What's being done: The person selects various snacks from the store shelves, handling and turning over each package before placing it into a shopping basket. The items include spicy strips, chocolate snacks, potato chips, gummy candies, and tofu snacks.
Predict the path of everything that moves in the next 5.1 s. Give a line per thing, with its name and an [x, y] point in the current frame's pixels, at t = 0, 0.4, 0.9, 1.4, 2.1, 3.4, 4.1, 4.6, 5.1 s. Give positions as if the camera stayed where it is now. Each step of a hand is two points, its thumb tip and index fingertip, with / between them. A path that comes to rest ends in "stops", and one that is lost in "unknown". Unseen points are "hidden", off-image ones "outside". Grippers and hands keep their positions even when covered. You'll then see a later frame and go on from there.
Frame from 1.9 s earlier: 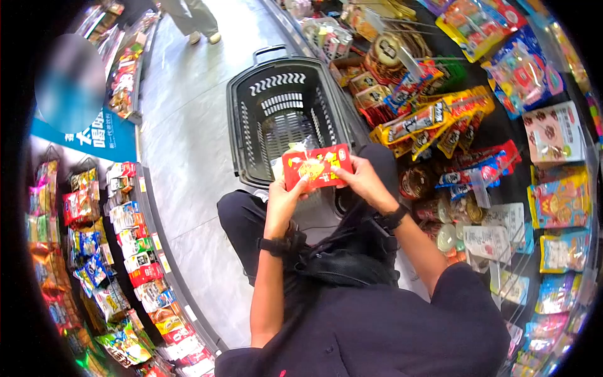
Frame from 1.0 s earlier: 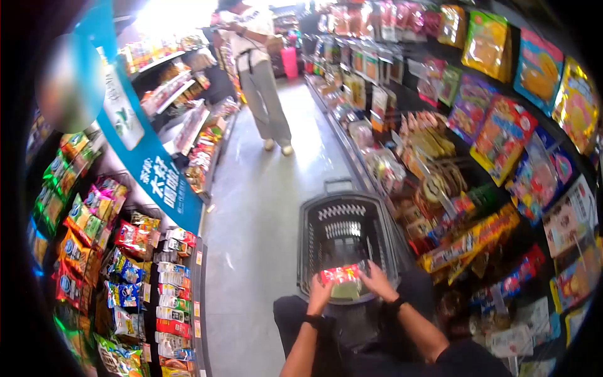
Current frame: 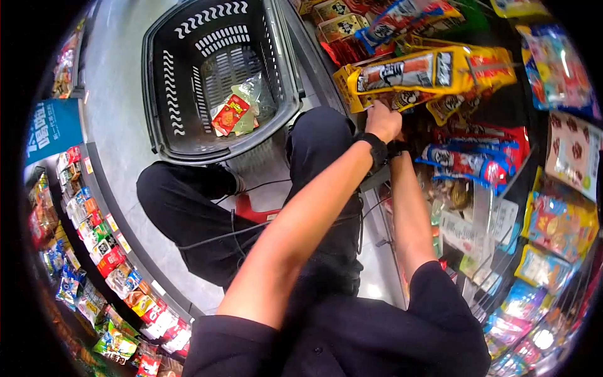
long yellow snack pack with black label: [410, 73] [411, 83] [414, 82] [415, 77] [296, 125] [228, 72] stops
long blue snack pack with red top: [464, 165] [464, 165] [464, 165] [464, 165] [464, 165] [464, 165] [478, 163] [468, 186] [426, 213]
left hand: [392, 109]/[379, 106] [392, 108]/[391, 107] [395, 120]/[384, 122] [419, 97]/[430, 62] [319, 188]/[308, 164] [229, 91]/[236, 81] [474, 178]/[487, 155] [456, 198]/[462, 183] [416, 241]/[426, 210]
right hand: [389, 104]/[386, 99] [394, 97]/[390, 92] [407, 132]/[408, 133] [444, 104]/[459, 98] [367, 229]/[390, 212] [253, 104]/[255, 85] [469, 176]/[484, 176] [468, 202]/[497, 197] [416, 238]/[448, 219]

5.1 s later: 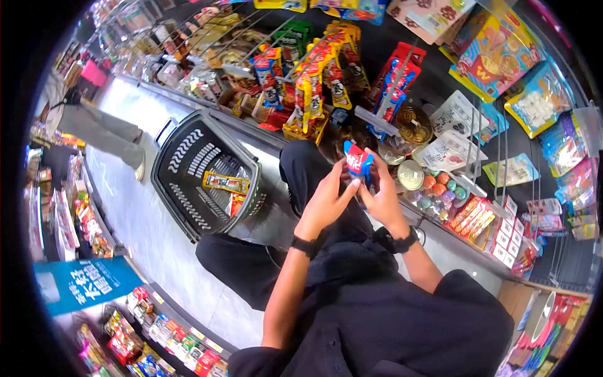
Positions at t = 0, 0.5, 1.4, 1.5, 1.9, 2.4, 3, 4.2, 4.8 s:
long blue snack pack with red top: [358, 163] [276, 219] [212, 189] [213, 195] stops
long blue snack pack with red top: [388, 108] [388, 108] [388, 108] [388, 108] [388, 108] [388, 108] hidden [364, 132] [280, 204]
left hand: [357, 183]/[348, 161] [279, 252]/[257, 241] [191, 224]/[174, 218] [151, 242]/[139, 238] [107, 320]/[103, 314] [143, 274]/[134, 268] [225, 225]/[223, 213] [380, 163]/[374, 147] [293, 258]/[279, 247]
right hand: [357, 182]/[364, 152] [273, 231]/[265, 194] [209, 175]/[223, 171] [210, 189]/[220, 170] [197, 292]/[174, 271] [218, 323]/[207, 315] [262, 309]/[243, 289] [385, 138]/[391, 126] [260, 196]/[256, 176]

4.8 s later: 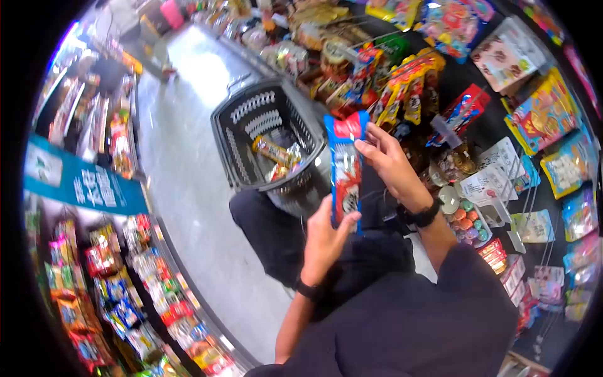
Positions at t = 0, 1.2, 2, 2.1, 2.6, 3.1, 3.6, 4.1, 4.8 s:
long blue snack pack with red top: [346, 172] [272, 163] [265, 165] stops
long blue snack pack with red top: [452, 124] [452, 124] [452, 124] [454, 124] [445, 126] [415, 160] [389, 158] [339, 146] [275, 147]
left hand: [355, 210]/[345, 197] [275, 167]/[263, 161] [416, 145]/[416, 134] [427, 141]/[428, 125] [449, 137]/[450, 113] [433, 180]/[426, 160] [395, 200]/[387, 175] [328, 188]/[302, 168] [270, 147]/[263, 141]
right hand: [359, 140]/[355, 127] [278, 148]/[280, 146] [452, 140]/[460, 136] [461, 127]/[472, 124] [460, 118]/[470, 118] [441, 148]/[448, 142] [419, 136]/[406, 120] [328, 162]/[322, 148] [278, 130]/[281, 124]

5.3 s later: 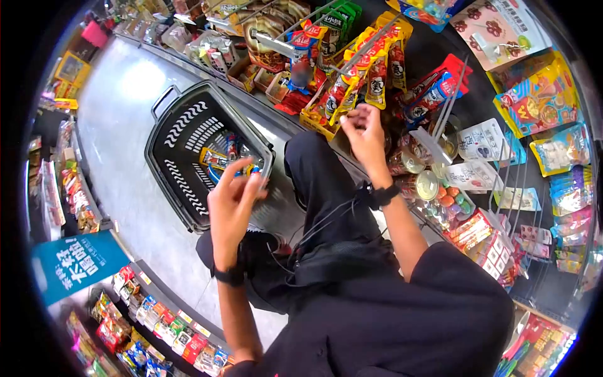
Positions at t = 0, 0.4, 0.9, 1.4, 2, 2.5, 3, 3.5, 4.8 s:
long yellow snack pack with red top: [337, 97] [334, 94] [309, 128] [310, 179] [286, 213] [277, 199] [231, 163] stops
left hand: [258, 180]/[252, 166] [343, 116]/[326, 83] [337, 182]/[307, 151] [317, 273]/[295, 258] [280, 317]/[257, 319] [231, 274]/[212, 271] [176, 223]/[167, 215] unknown
right hand: [341, 119]/[357, 108] [340, 85]/[350, 72] [330, 147]/[334, 120] [379, 231]/[372, 188] [311, 274]/[281, 228] [236, 245]/[214, 211] [189, 166]/[189, 141] unknown

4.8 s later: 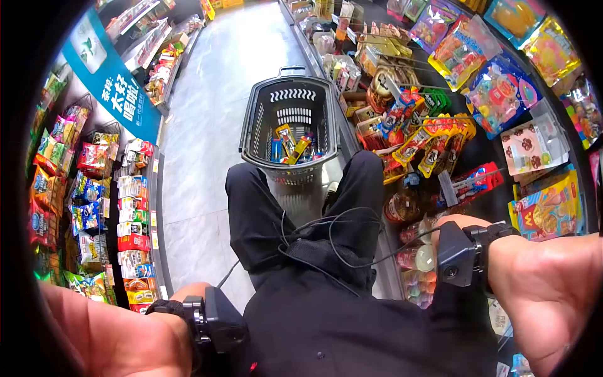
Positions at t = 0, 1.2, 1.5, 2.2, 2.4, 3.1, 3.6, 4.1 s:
long yellow snack pack with red top: [413, 146] [413, 146] [413, 146] [419, 141] [421, 139] [394, 168] [346, 178] [315, 152]
left hand: outside outside outside [408, 148]/[404, 134] [417, 148]/[412, 138] [381, 181]/[381, 177] [306, 206]/[304, 184] [278, 188]/[271, 177]

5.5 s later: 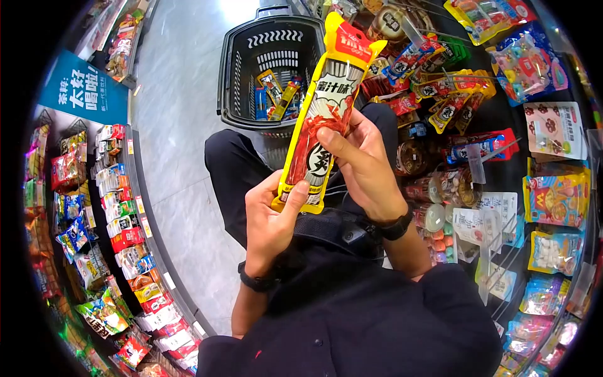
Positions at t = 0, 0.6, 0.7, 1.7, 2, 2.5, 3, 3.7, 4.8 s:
long yellow snack pack with red top: [323, 118] [306, 154] [301, 152] [296, 48] hidden hidden hidden hidden hidden
long yellow snack pack with red top: hidden hidden hidden hidden [434, 90] [455, 87] [445, 97] [409, 136] [322, 138]
left hand: [307, 183]/[310, 176] [324, 195]/[323, 185] [317, 192]/[321, 184] [278, 76]/[276, 72] [353, 58]/[349, 69] [440, 92]/[445, 73] [440, 114]/[436, 99] [390, 180]/[388, 149] [250, 174]/[243, 150]
right hand: [321, 130]/[322, 107] [293, 130]/[284, 125] [302, 118]/[282, 121] [290, 65]/[293, 63] [404, 101]/[395, 103] [448, 89]/[456, 92] [441, 100]/[451, 105] [421, 151]/[439, 129] [365, 160]/[356, 77]

